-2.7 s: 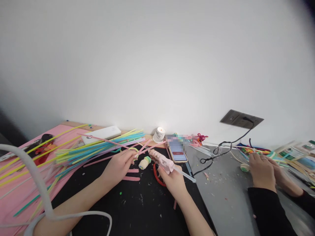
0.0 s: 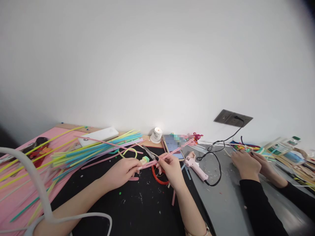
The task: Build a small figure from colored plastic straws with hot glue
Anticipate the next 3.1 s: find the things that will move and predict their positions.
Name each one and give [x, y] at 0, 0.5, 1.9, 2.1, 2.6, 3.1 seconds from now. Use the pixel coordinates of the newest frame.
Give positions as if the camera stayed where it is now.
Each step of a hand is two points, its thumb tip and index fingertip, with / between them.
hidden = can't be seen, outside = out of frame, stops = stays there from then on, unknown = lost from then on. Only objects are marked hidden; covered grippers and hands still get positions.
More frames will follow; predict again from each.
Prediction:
left hand: [140, 167]/[141, 174] [139, 165]/[144, 162] [139, 167]/[142, 164] stops

